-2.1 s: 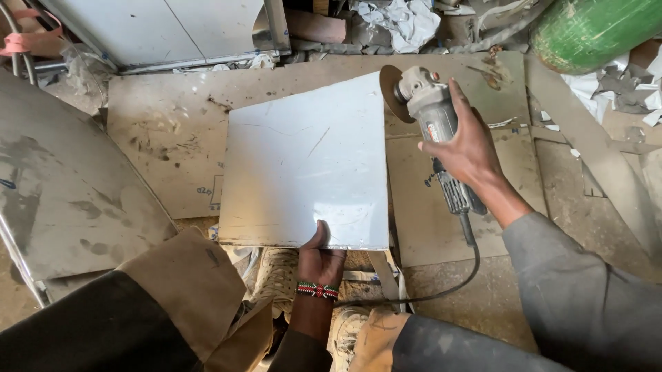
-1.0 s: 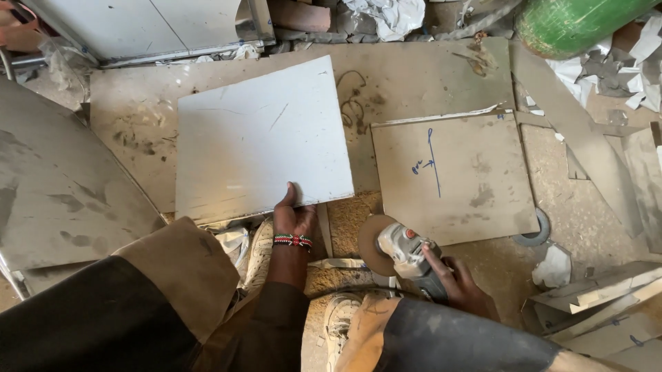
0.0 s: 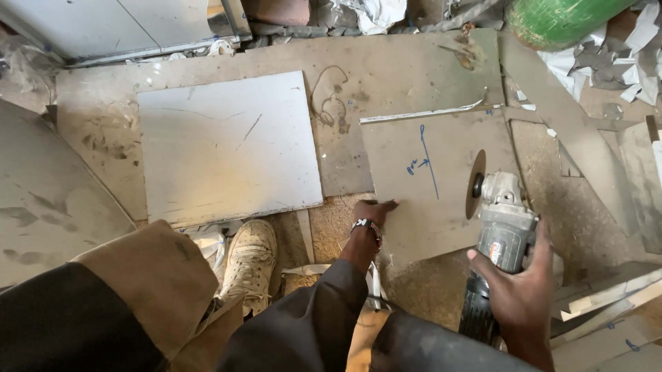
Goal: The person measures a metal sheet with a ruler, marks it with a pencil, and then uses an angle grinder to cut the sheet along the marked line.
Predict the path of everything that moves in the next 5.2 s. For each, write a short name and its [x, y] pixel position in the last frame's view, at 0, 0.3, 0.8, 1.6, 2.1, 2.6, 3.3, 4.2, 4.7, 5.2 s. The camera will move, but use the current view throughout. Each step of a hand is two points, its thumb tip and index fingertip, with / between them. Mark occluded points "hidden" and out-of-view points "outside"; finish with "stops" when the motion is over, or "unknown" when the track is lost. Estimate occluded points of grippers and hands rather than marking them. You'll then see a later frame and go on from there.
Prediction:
metal sheet with blue markings and peeling corner: [437, 186] [463, 138] [193, 156] [232, 164] [174, 239] stops
angle grinder: [502, 243] [571, 251] [537, 232] [442, 198] [446, 79] [494, 87] [495, 88] [454, 117] [454, 117] [441, 117]
left hand: [404, 203]/[392, 195] [407, 141]/[398, 135] [311, 188]/[305, 196] [257, 214]/[232, 233] [439, 191]/[418, 71] [396, 173]/[468, 108] unknown
right hand: [477, 256]/[545, 219] [531, 264]/[625, 237] [510, 252]/[601, 218] [416, 209]/[473, 151] [423, 33]/[456, 23] outside/[486, 32] [538, 62]/[463, 67] [520, 51]/[417, 63] [514, 38]/[422, 85] [487, 51]/[405, 100]

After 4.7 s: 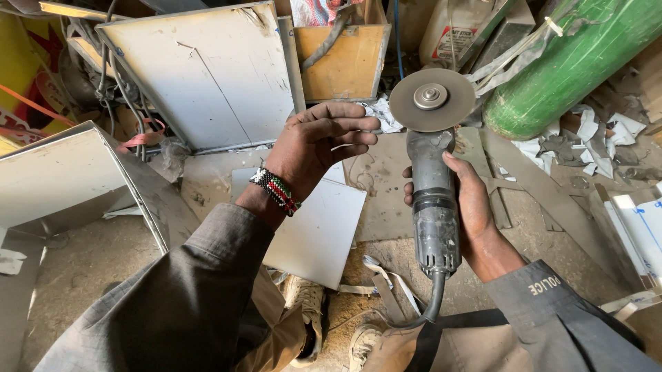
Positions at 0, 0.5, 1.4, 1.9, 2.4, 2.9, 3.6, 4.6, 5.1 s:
angle grinder: [433, 181] [428, 181] [417, 187] [415, 187] [414, 188] [413, 189] [411, 188] [402, 195] [396, 201]
left hand: [340, 124]/[360, 111] [343, 124]/[357, 111] [350, 127]/[360, 105] [353, 130]/[362, 107] [349, 126]/[360, 106] [345, 128]/[357, 102] [358, 130]/[361, 111] [394, 141]/[377, 93] [404, 146]/[352, 108]
right hand: [450, 151]/[418, 168] [441, 155]/[412, 175] [430, 161]/[402, 180] [426, 167]/[401, 179] [424, 170]/[400, 182] [424, 172]/[400, 183] [421, 172]/[399, 182] [401, 181]/[394, 171] [384, 189]/[385, 168]

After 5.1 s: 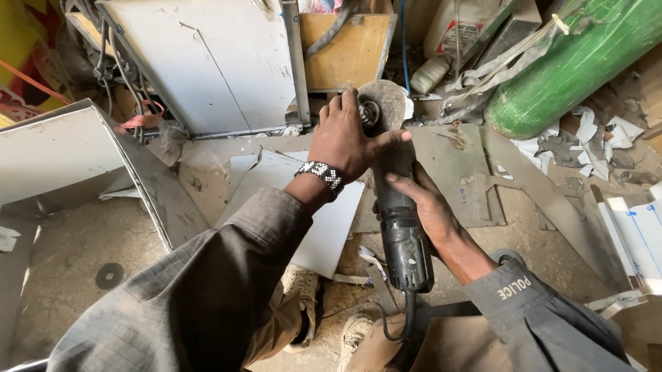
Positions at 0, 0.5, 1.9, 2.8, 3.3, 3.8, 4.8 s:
angle grinder: [398, 191] [392, 191] [394, 194] [392, 199] [398, 159] [342, 126] [437, 146]
left hand: [409, 136]/[358, 96] [354, 92]/[348, 122] [375, 164]/[342, 81] [368, 111]/[353, 125] [407, 163]/[381, 169] [359, 148]/[355, 144] [293, 220]/[291, 227]
right hand: [387, 178]/[388, 158] [365, 187]/[398, 154] [379, 194]/[387, 159] [381, 196]/[385, 163] [390, 157]/[397, 138] [416, 132]/[413, 107] [445, 118]/[431, 130]

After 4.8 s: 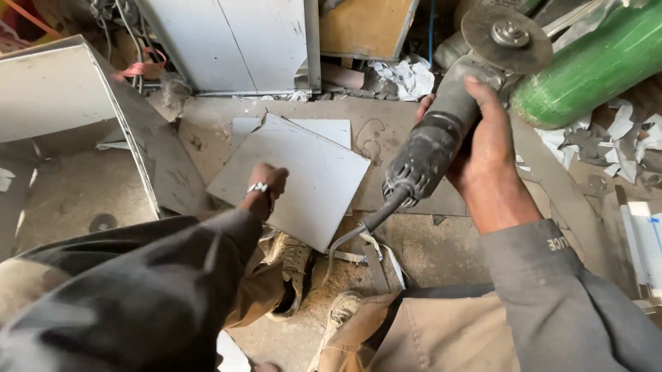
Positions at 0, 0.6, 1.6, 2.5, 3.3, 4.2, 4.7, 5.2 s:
metal sheet with blue markings and peeling corner: [295, 181] [295, 181] [295, 181] [295, 181] [295, 181] [291, 172] [294, 172] [304, 165]
angle grinder: [455, 109] [446, 132] [440, 145] [398, 117] [422, 155] [412, 174] [398, 178] [398, 188]
left hand: [287, 180]/[284, 187] [418, 188]/[423, 172] [453, 227]/[434, 200] [416, 143]/[401, 145] [404, 236]/[396, 153] [271, 204]/[269, 226] [270, 211]/[282, 228] [290, 204]/[299, 217]
right hand: [471, 75]/[451, 90] [451, 109]/[448, 120] [428, 128]/[439, 125] [424, 88]/[405, 100] [415, 123]/[434, 126] [403, 174]/[412, 134] [393, 181]/[403, 141] [389, 190]/[402, 150]

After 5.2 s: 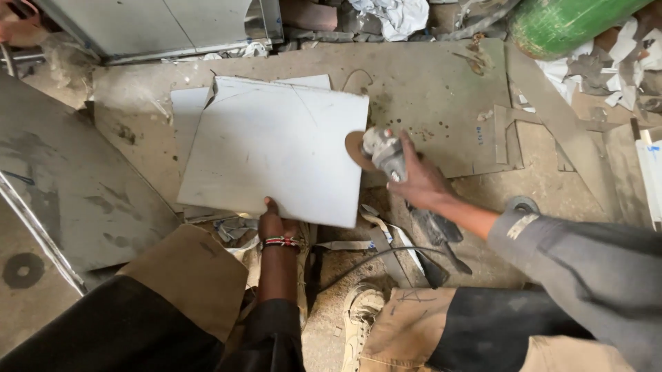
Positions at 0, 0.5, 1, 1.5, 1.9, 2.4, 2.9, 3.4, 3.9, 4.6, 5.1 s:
metal sheet with blue markings and peeling corner: [277, 151] [301, 147] [295, 145] [288, 140] [282, 138] [284, 127] [286, 130] [283, 133] [280, 126] [290, 141] [306, 156]
angle grinder: [401, 178] [419, 119] [421, 157] [418, 177] [424, 199] [458, 189] [400, 76] [407, 150] [460, 212] [457, 200] [439, 151]
left hand: [268, 199]/[280, 210] [288, 199]/[302, 199] [288, 193]/[302, 200] [285, 189]/[298, 193] [282, 185]/[295, 187] [280, 184]/[293, 187] [281, 182]/[289, 185] [279, 187]/[289, 188] [279, 183]/[291, 185] [297, 190]/[312, 191] [310, 211]/[322, 215]
right hand: [391, 181]/[403, 128] [416, 130]/[427, 73] [419, 162]/[422, 108] [420, 188]/[417, 132] [431, 215]/[420, 161] [463, 211]/[452, 153] [401, 90]/[390, 25] [418, 162]/[397, 113] [450, 227]/[437, 165] [440, 189]/[434, 173] [420, 135]/[439, 122]

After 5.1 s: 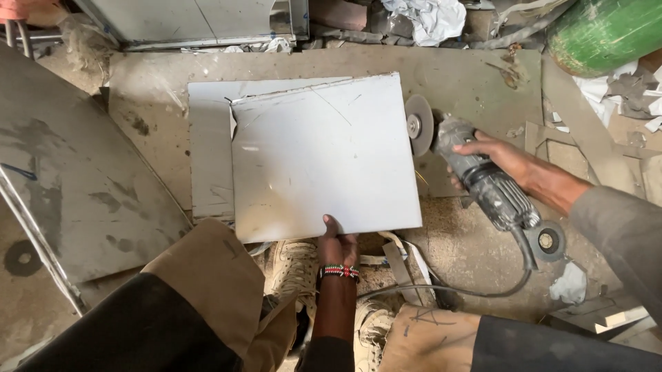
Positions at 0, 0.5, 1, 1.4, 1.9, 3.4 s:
angle grinder: [474, 165] [472, 130] [435, 120] [401, 140] [425, 141] outside
left hand: [323, 219]/[335, 224] [325, 219]/[337, 222] [470, 147]/[449, 148] [440, 164]/[411, 170] [449, 166]/[426, 173] [453, 273]/[436, 240]
right hand: [456, 147]/[474, 133] [453, 108]/[466, 96] [449, 98]/[434, 112] [411, 204]/[426, 177] [441, 183]/[429, 163] outside

